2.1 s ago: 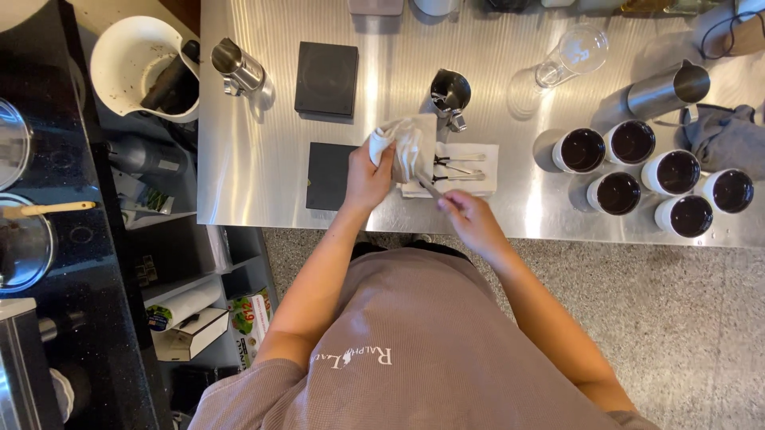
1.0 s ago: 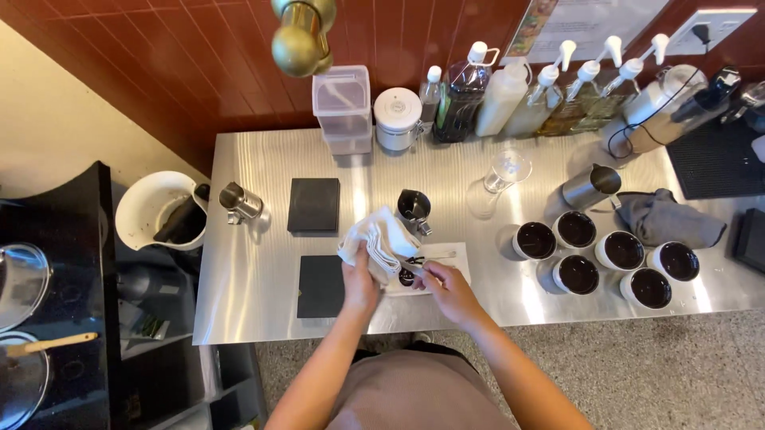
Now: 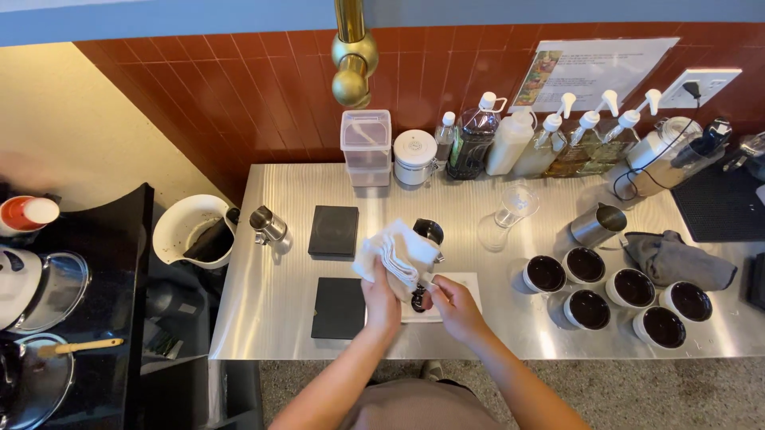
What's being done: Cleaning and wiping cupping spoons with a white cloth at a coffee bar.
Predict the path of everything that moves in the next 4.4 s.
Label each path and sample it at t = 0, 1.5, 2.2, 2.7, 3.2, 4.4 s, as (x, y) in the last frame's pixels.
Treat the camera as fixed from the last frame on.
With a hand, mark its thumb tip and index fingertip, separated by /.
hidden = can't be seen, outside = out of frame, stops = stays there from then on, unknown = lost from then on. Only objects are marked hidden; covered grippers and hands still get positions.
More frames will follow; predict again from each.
white cloth: (396, 254) (394, 241) (407, 261) (424, 278) (415, 281) (440, 317)
black-bowled cupping spoon with silver handle: (421, 279) (418, 277) (396, 268) (399, 251) (426, 257) (456, 274)
left hand: (382, 258)/(391, 250) (379, 243)/(387, 241) (385, 267)/(397, 267) (405, 276)/(416, 280) (404, 296)/(410, 268) (436, 311)/(437, 301)
right hand: (429, 292)/(425, 303) (434, 288)/(431, 299) (415, 303)/(407, 310) (415, 307)/(414, 325) (476, 282)/(463, 286) (451, 289)/(440, 284)

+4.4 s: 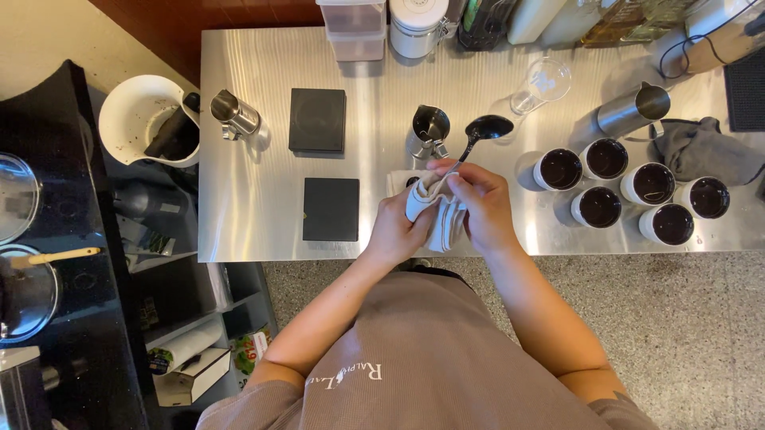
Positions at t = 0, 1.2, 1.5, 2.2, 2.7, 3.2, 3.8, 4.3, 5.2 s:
white cloth: (438, 209) (395, 166) (407, 169) (396, 171) (391, 174) (395, 170) (313, 181) (324, 177) (350, 174)
black-bowled cupping spoon with silver handle: (461, 159) (443, 188) (430, 209) (426, 203) (421, 212) (445, 195) (437, 196) (428, 207) hidden
left hand: (433, 203)/(435, 190) (372, 177)/(391, 160) (359, 175)/(399, 157) (378, 172)/(390, 168) (371, 178)/(378, 167) (381, 177)/(385, 166) (287, 199)/(306, 177) (294, 191)/(318, 172) (324, 176)/(344, 161)
right hand: (453, 178)/(441, 171) (455, 221)/(448, 220) (444, 230)/(447, 240) (446, 213)/(442, 223) (438, 222)/(433, 236) (476, 207)/(471, 222) (475, 193)/(477, 209) (447, 168)/(448, 166) (443, 107)/(447, 105)

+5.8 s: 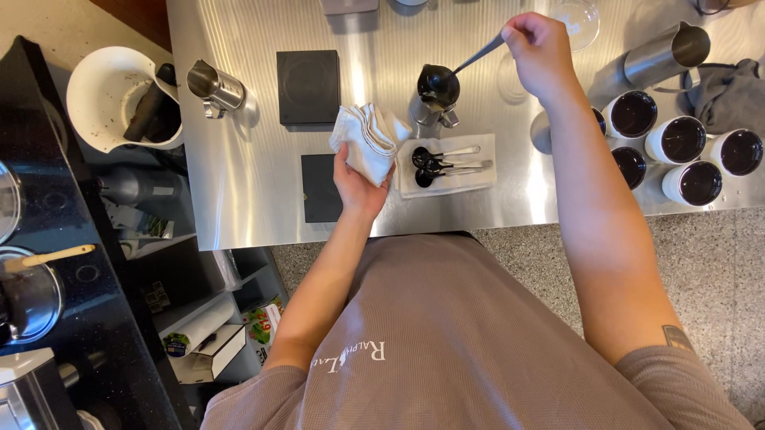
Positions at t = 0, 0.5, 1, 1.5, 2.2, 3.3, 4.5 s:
white cloth: (368, 140) (368, 141) (378, 145) (382, 144) (410, 160) (437, 123) (432, 141)
black-bowled cupping spoon with silver handle: (470, 61) (506, 101) (473, 154) (475, 152) (458, 140) (446, 166) (490, 169)
left hand: (343, 144)/(361, 131) (343, 147)/(361, 136) (352, 148)/(371, 135) (356, 145)/(377, 133) (374, 151)/(399, 137) (423, 112)/(435, 102) (419, 137)/(418, 147)
right hand: (506, 29)/(505, 34) (533, 87)/(533, 87) (481, 148)/(482, 145) (496, 145)/(498, 138) (505, 160)/(504, 153) (455, 187)/(444, 205) (510, 191)/(499, 202)

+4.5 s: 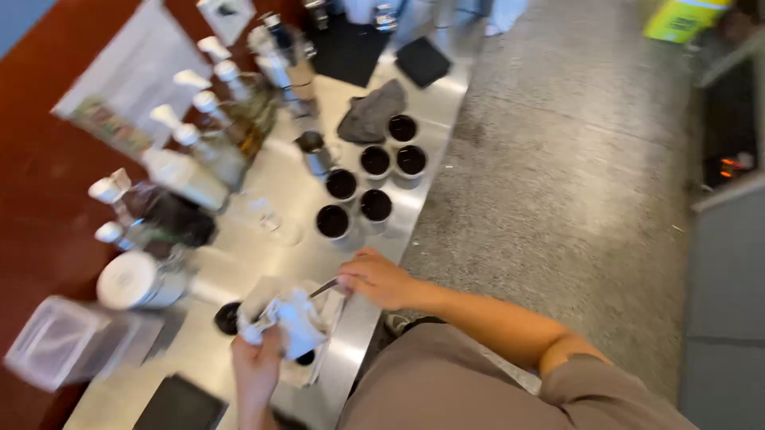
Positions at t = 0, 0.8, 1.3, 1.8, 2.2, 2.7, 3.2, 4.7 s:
white cloth: (282, 315) (239, 349) (214, 411) (221, 396) (231, 373) (210, 359) (262, 328) (241, 371)
black-bowled cupping spoon with silver handle: (318, 291) (281, 319) (257, 391) (277, 372) (281, 351) (274, 349) (229, 327) (285, 359)
left hand: (272, 326)/(281, 330) (217, 360)/(217, 349) (196, 429)/(184, 411) (209, 412)/(198, 395) (216, 390)/(212, 374) (202, 376)/(203, 362) (241, 341)/(260, 331) (232, 386)/(227, 369)
right hand: (344, 284)/(351, 293) (308, 301)/(323, 310) (318, 244)/(316, 253) (322, 291)/(267, 246) (298, 353)/(308, 358) (290, 359)/(311, 363) (288, 337)/(294, 340) (310, 350)/(333, 350)

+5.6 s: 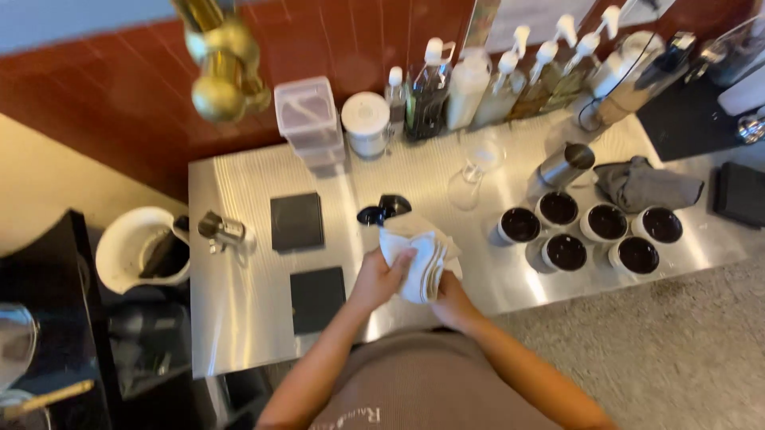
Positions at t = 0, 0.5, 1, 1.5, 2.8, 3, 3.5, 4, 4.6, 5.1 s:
white cloth: (420, 256) (339, 256) (295, 249) (273, 263) (377, 271) (387, 287) (375, 255) (330, 253) (359, 252) (372, 257)
black-bowled cupping spoon with silver handle: (394, 232) (447, 222) (443, 228) (427, 245) (420, 272) (418, 280) (413, 273) (430, 223) (436, 246) (433, 250)
left hand: (411, 253)/(410, 258) (320, 257)/(333, 248) (269, 260)/(291, 238) (273, 260)/(286, 246) (356, 267)/(376, 260) (385, 282)/(385, 279) (369, 265)/(368, 268) (338, 247)/(362, 233) (353, 238)/(372, 222) (345, 283)/(357, 264)
right hand: (418, 286)/(411, 277) (479, 243)/(481, 262) (479, 236)/(482, 258) (471, 247)/(477, 270) (458, 266)/(470, 292) (445, 274)/(457, 300) (443, 275)/(447, 299) (487, 235)/(490, 275) (491, 239)/(508, 288) (491, 241)/(508, 292)

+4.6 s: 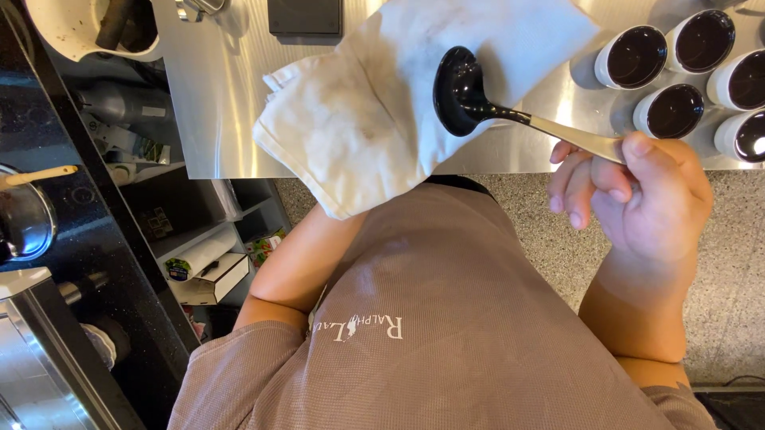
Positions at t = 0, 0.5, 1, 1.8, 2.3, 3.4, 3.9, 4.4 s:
white cloth: (400, 98) (407, 103) (426, 112) (482, 125) (479, 126) (461, 119) (446, 117) (433, 114)
black-bowled cupping spoon with silver handle: (533, 121) (534, 130) (509, 117) (522, 179) (518, 179) (513, 182) (503, 186) (509, 130)
left hand: (399, 75)/(428, 50) (366, 132)/(385, 108) (349, 140)/(362, 113) (337, 141)/(338, 109) (339, 142)/(334, 109) (344, 151)/(325, 115) (420, 134)/(383, 80) (484, 119)/(435, 50)
right hand: (644, 135)/(621, 211) (658, 145)/(631, 224) (592, 161)/(566, 166) (590, 185)/(609, 170) (595, 179)/(607, 187) (596, 199)/(604, 210) (607, 210)/(592, 219) (583, 160)/(596, 153)

